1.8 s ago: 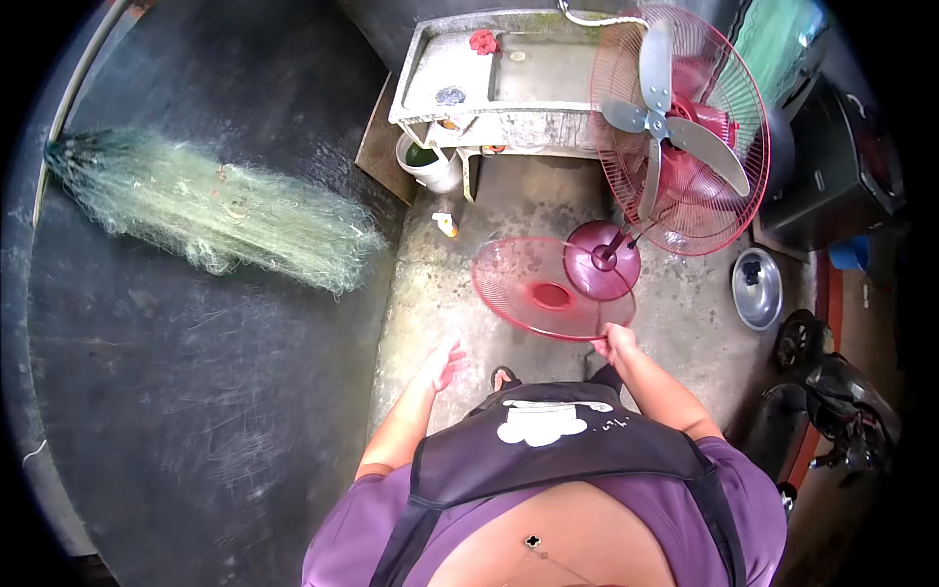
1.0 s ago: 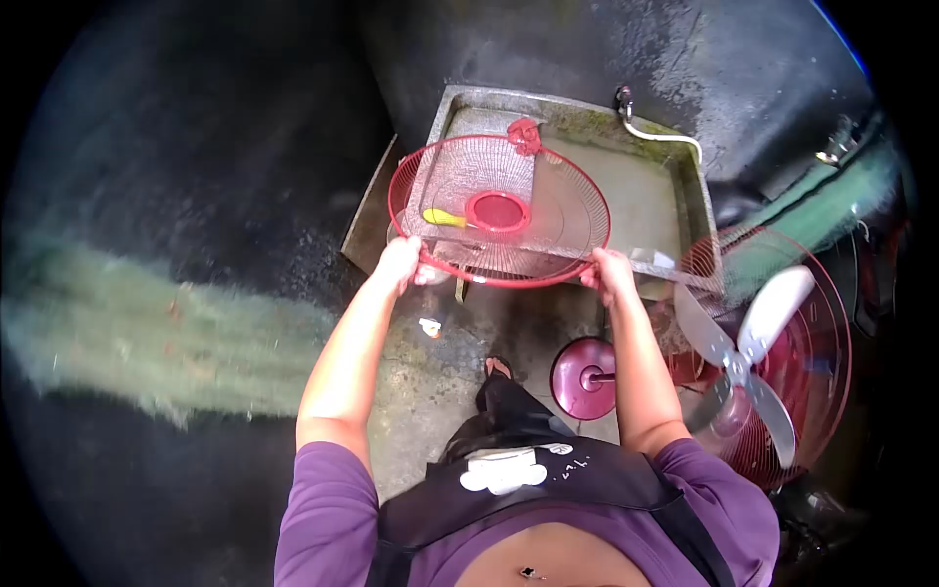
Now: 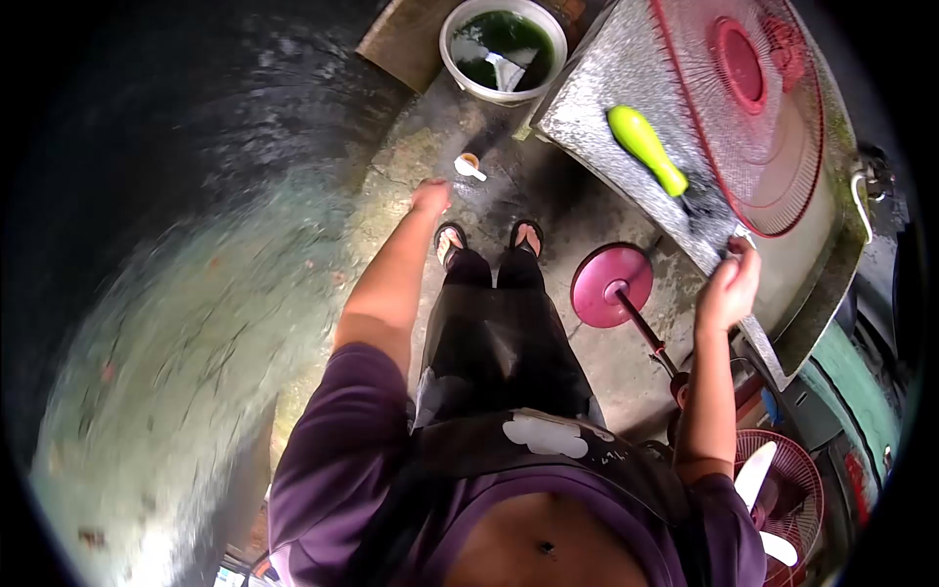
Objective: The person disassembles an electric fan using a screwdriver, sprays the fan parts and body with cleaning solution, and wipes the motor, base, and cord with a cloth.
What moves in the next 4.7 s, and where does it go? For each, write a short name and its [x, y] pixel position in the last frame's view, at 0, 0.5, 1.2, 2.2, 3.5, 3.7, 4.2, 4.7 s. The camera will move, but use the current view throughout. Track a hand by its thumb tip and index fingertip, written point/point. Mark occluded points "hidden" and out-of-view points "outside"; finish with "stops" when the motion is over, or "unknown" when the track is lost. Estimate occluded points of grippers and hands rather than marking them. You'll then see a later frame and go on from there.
red front fan grille: [741, 73] [741, 73] [741, 73] [741, 73] [795, 76] [795, 78] [804, 85] [813, 92]
white and orange spray bottle: [468, 167] [495, 209] [551, 308] [693, 299] [761, 178] [777, 226] [772, 254] [723, 379]
left hand: [450, 183]/[448, 183] [482, 158]/[483, 166] [635, 444]/[653, 441] [742, 202]/[750, 151] outside outside [766, 18]/[772, 7] [758, 12]/[766, 0]
right hand: [732, 260]/[733, 243] [736, 261]/[738, 242] [616, 457]/[656, 423] [825, 369]/[835, 344] unknown

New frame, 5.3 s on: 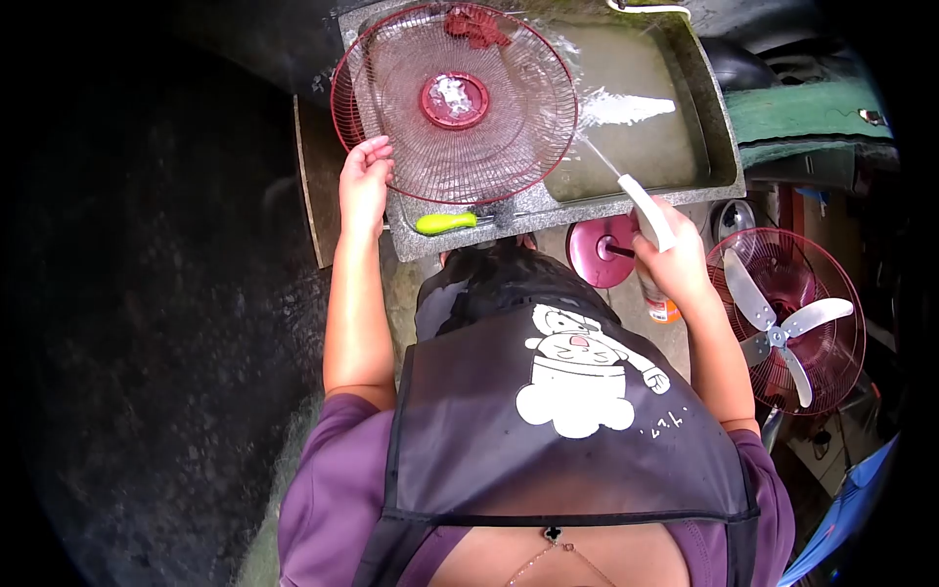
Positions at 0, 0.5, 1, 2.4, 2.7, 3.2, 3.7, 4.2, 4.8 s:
white and orange spray bottle: [656, 264] [625, 252] [596, 226] [638, 224] [589, 212] [603, 219] [492, 166] [533, 149] [624, 200]
left hand: [383, 162]/[385, 139] [498, 239]/[513, 212] [478, 239]/[488, 220] [406, 203]/[402, 195] [400, 194]/[399, 182] [454, 215]/[455, 192] [463, 190]/[459, 175] [412, 192]/[409, 178] [437, 210]/[441, 202]
right hand: [639, 242]/[635, 208] [596, 235]/[589, 217] [551, 196]/[543, 172] [611, 185]/[610, 172] [553, 178]/[552, 160] [573, 198]/[564, 178] [494, 176]/[488, 162] [481, 103]/[483, 92] [603, 149]/[592, 109]

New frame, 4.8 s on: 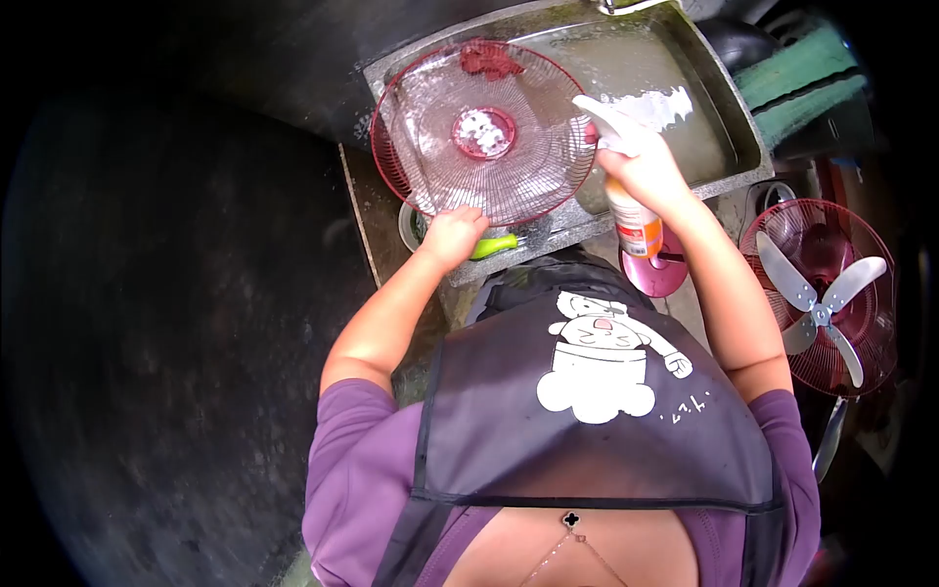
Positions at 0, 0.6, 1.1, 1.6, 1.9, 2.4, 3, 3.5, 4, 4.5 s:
red front fan grille: [483, 132] [457, 57] [470, 130] [466, 125] stops
white and orange spray bottle: [629, 198] [688, 214] [625, 204] [595, 200] [614, 220] [604, 148] [590, 243] [642, 242] [577, 237] [668, 261]
left hand: [477, 235]/[479, 228] [330, 85]/[346, 87] [383, 185]/[393, 178] [367, 169]/[357, 179] [538, 224]/[541, 210] [484, 251]/[486, 232] [483, 244]/[476, 222] [463, 235]/[451, 210] [452, 222]/[434, 196] [504, 200]/[504, 169]
right hand: [601, 155]/[584, 121] [676, 175]/[670, 128] [593, 176]/[586, 164] [583, 188]/[572, 176] [598, 199]/[587, 186] [552, 97]/[547, 81] [576, 227]/[567, 213] [626, 206]/[622, 194] [546, 247]/[537, 230] [626, 255]/[645, 214]

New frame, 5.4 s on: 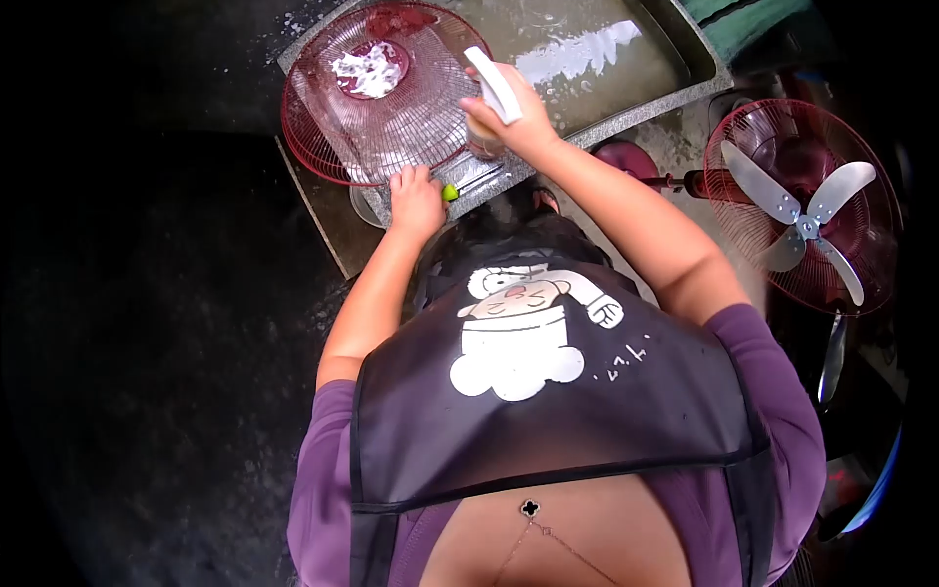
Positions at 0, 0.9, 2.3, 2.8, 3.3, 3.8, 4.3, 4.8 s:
white and orange spray bottle: [489, 114] [461, 132] [484, 150] stops
green-handled screwdriver: [452, 192] [454, 213] [774, 371] [791, 419] [838, 425] [861, 429] hidden [881, 326]
left hand: [443, 201]/[437, 189] [450, 227]/[458, 204] [774, 242]/[793, 227] [793, 240]/[803, 212] [780, 221]/[786, 207] [795, 234]/[797, 220] [791, 241]/[804, 219] [792, 239]/[825, 202]
right hand: [463, 105]/[473, 70] [468, 165]/[473, 115] [773, 384]/[774, 372] [794, 436]/[794, 429] [842, 432]/[838, 421] [874, 450]/[874, 420] unknown

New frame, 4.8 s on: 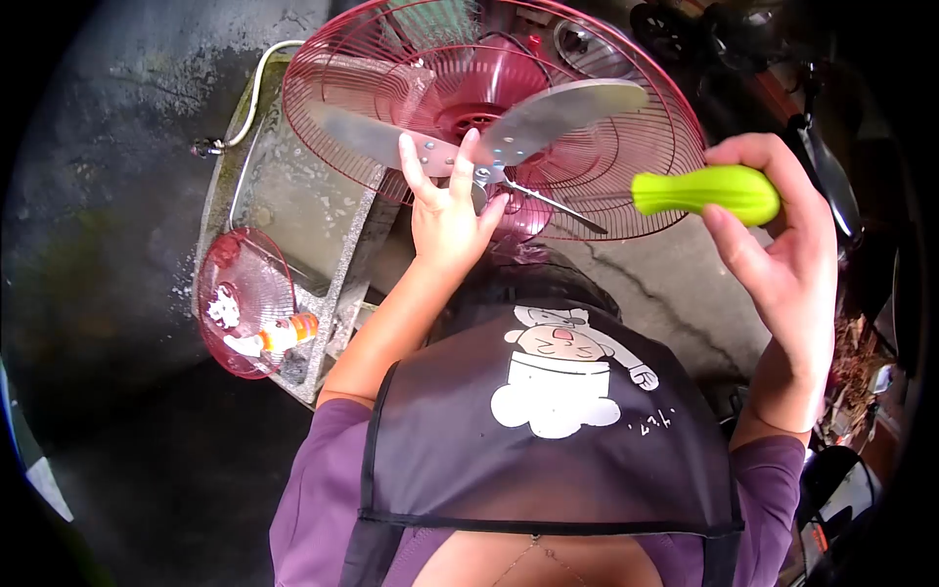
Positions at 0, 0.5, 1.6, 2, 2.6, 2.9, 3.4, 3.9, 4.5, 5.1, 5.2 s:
green-handled screwdriver: [697, 192] [629, 153] [539, 135] [525, 138] [478, 152] [479, 152] [481, 151] [409, 178] [426, 168] [413, 183] [446, 167]
metal fan blade: [481, 170] [476, 177] [471, 176] stops
left hand: [505, 204]/[468, 132] [494, 188]/[449, 161] [500, 193]/[453, 164] [499, 191]/[452, 163] [486, 189]/[439, 150] [491, 190]/[445, 154] [491, 188]/[445, 159] [491, 188]/[434, 164] [494, 190]/[438, 167] [496, 190]/[449, 166] [495, 188]/[447, 166]
right hand: [718, 216]/[719, 167] [645, 174]/[644, 116] [571, 159]/[547, 95] [558, 149]/[538, 95] [537, 158]/[530, 131] [526, 159]/[520, 139] [556, 150]/[550, 138] [435, 179]/[413, 146] [448, 184]/[452, 133] [449, 200]/[404, 155] [470, 193]/[457, 140]

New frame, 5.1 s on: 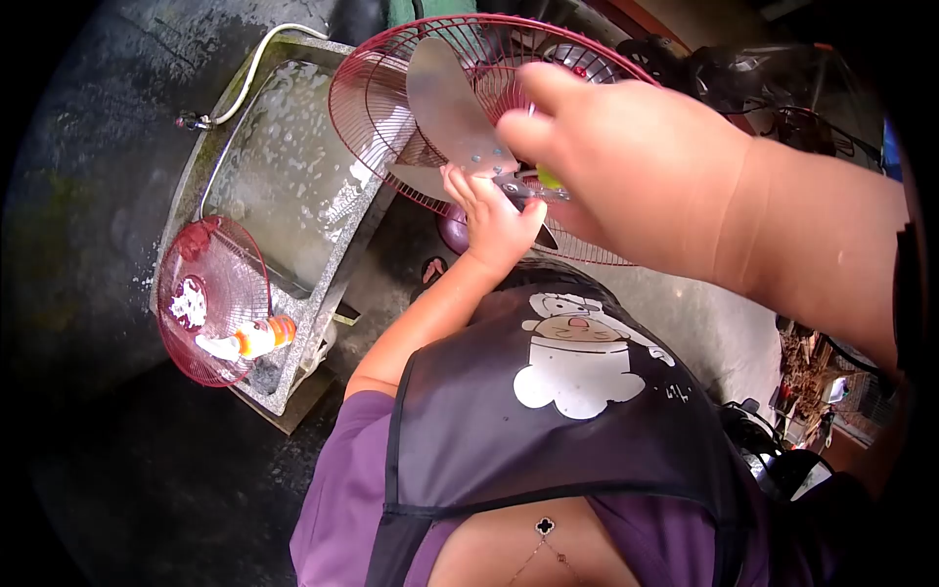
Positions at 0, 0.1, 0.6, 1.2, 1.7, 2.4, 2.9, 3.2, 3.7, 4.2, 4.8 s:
green-handled screwdriver: [550, 175] [560, 168] [559, 163] [557, 157] [555, 137] [559, 151] [544, 158] [562, 125] [568, 144] [581, 137] [709, 141]
metal fan blade: [511, 186] [509, 185] [502, 182] [508, 183] [509, 183] [512, 184] [514, 183] [515, 183] [508, 184] [504, 202] [338, 274]
left hand: [530, 200]/[496, 170] [528, 198]/[492, 169] [526, 199]/[488, 170] [527, 196]/[489, 166] [532, 198]/[492, 170] [535, 197]/[494, 164] [536, 197]/[492, 166] [535, 196]/[494, 165] [532, 200]/[499, 160] [518, 212]/[501, 183] [359, 270]/[314, 272]
right hand: [581, 197]/[550, 146] [583, 195]/[572, 145] [602, 180]/[602, 154] [583, 171]/[602, 153] [556, 163]/[555, 121] [571, 171]/[556, 124] [559, 174]/[581, 130] [557, 153]/[586, 115] [606, 185]/[576, 145] [647, 162]/[617, 138] [748, 181]/[745, 137]

